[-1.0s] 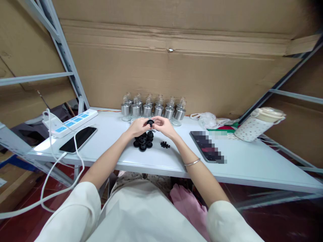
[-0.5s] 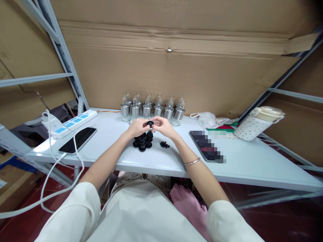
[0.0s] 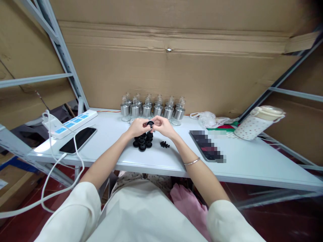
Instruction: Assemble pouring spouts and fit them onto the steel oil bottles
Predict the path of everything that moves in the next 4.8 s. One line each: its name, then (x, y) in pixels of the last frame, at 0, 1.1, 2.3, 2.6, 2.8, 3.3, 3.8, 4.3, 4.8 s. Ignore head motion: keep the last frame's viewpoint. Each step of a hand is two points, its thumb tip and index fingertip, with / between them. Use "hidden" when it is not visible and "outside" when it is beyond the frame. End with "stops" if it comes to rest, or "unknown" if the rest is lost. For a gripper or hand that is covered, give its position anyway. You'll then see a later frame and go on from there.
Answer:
black spout lever: hidden hidden hidden (172, 129) (168, 121) (154, 121) (154, 120) (154, 120) (152, 119)
left hand: (148, 127)/(145, 129) (150, 125)/(149, 121) (145, 125)/(145, 122) (143, 126)/(145, 123) (143, 126)/(146, 123) (144, 128)/(148, 125) (146, 129)/(154, 118) (147, 129)/(156, 119) (147, 127)/(153, 118)

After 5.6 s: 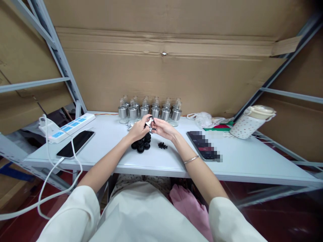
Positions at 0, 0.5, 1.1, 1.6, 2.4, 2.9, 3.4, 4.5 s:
silver pouring spout with black stopper: (150, 124) (150, 120) (179, 112) (182, 104) (189, 117) (176, 135) (164, 123) (160, 130)
steel and glass oil bottle: (175, 115) (175, 115) (175, 115) (176, 112) (174, 133) (158, 146) stops
black spout lever: (152, 118) (152, 116) (182, 109) (181, 102) (188, 115) (176, 133) (165, 113) (161, 123)
left hand: (146, 127)/(151, 116) (146, 125)/(150, 113) (146, 123)/(148, 115) (145, 120)/(147, 115) (161, 145)/(153, 128) (164, 156)/(153, 136) (164, 156)/(156, 139) (165, 157)/(156, 140)
right hand: (153, 121)/(151, 122) (153, 119)/(151, 120) (182, 104)/(179, 113) (179, 104)/(179, 103) (178, 116)/(180, 115) (163, 131)/(164, 131) (166, 108)/(156, 119) (165, 121)/(158, 122)

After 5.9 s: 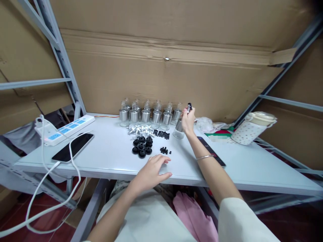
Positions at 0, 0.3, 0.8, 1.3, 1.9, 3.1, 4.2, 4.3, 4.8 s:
silver pouring spout with black stopper: (188, 110) (182, 106) stops
steel and glass oil bottle: (181, 126) (177, 119) stops
black spout lever: (190, 106) (183, 102) stops
left hand: (170, 174)/(171, 163) (170, 172)/(171, 164) (170, 172)/(172, 165) (152, 112)/(155, 109) (136, 117)/(141, 116) (133, 114)/(137, 106) (138, 123)/(138, 124) (138, 122)/(137, 124) (143, 125)/(147, 126)
right hand: (186, 109)/(186, 107) (177, 116)/(185, 108) (176, 125)/(181, 112) (181, 120)/(184, 109) (172, 121)/(168, 118) (170, 124)/(164, 120) (154, 136)/(153, 133) (153, 137)/(153, 134) (154, 132)/(156, 132)

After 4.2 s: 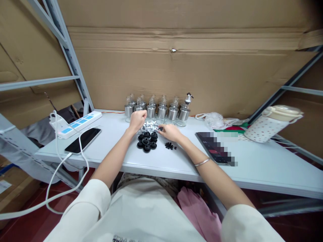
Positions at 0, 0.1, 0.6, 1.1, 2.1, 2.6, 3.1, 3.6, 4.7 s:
silver spout body: hidden hidden (157, 125) (162, 120) (163, 120) (162, 123) (160, 121) (159, 121) (160, 124)
small black spout plug: hidden hidden hidden hidden hidden hidden hidden (169, 143) (168, 132)
left hand: (143, 118)/(143, 119) (143, 118)/(142, 119) (148, 120)/(152, 121) (156, 121)/(160, 119) (164, 129)/(162, 122) (165, 132)/(159, 127) (163, 127)/(154, 126) (162, 127)/(152, 126) (161, 130)/(157, 127)
right hand: (159, 131)/(158, 129) (158, 132)/(158, 130) (160, 127)/(162, 127) (165, 118)/(163, 117) (165, 117)/(163, 118) (165, 119)/(164, 120) (168, 124)/(166, 122) (171, 146)/(168, 143) (169, 134)/(168, 132)

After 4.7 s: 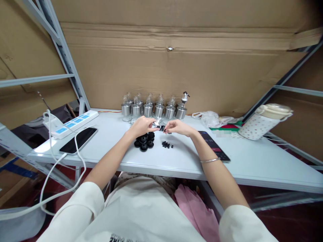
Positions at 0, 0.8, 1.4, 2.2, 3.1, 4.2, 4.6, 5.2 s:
silver spout body: (157, 123) (157, 124) (157, 121) (163, 117) (164, 117) (162, 119) (165, 118) (168, 117)
small black spout plug: (165, 131) (162, 122) (163, 118) (168, 113) (170, 113) hidden hidden hidden
left hand: (158, 129)/(154, 126) (153, 128)/(151, 129) (155, 125)/(154, 121) (151, 123)/(149, 127) (155, 131)/(153, 132) (153, 117)/(151, 116) (153, 121)/(156, 122) (155, 124)/(158, 122)
right hand: (166, 133)/(165, 131) (164, 122)/(163, 121) (164, 117)/(160, 119) (169, 112)/(167, 116) (169, 111)/(167, 115) (166, 113)/(163, 117) (170, 112)/(168, 116) (172, 111)/(172, 116)

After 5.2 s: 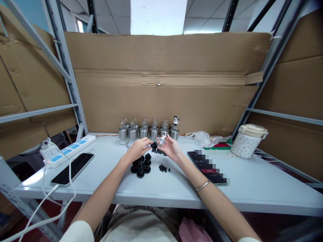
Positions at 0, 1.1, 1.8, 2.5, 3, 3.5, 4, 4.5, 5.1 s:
silver spout body: (162, 140) (161, 141) (160, 142) (160, 142) (159, 140) (158, 140) (158, 141) stops
right hand: (166, 135)/(166, 139) (166, 135)/(163, 138) (165, 136)/(162, 139) (165, 136)/(162, 138) (165, 135)/(161, 137) (163, 136)/(161, 137) (160, 137)/(158, 139) stops

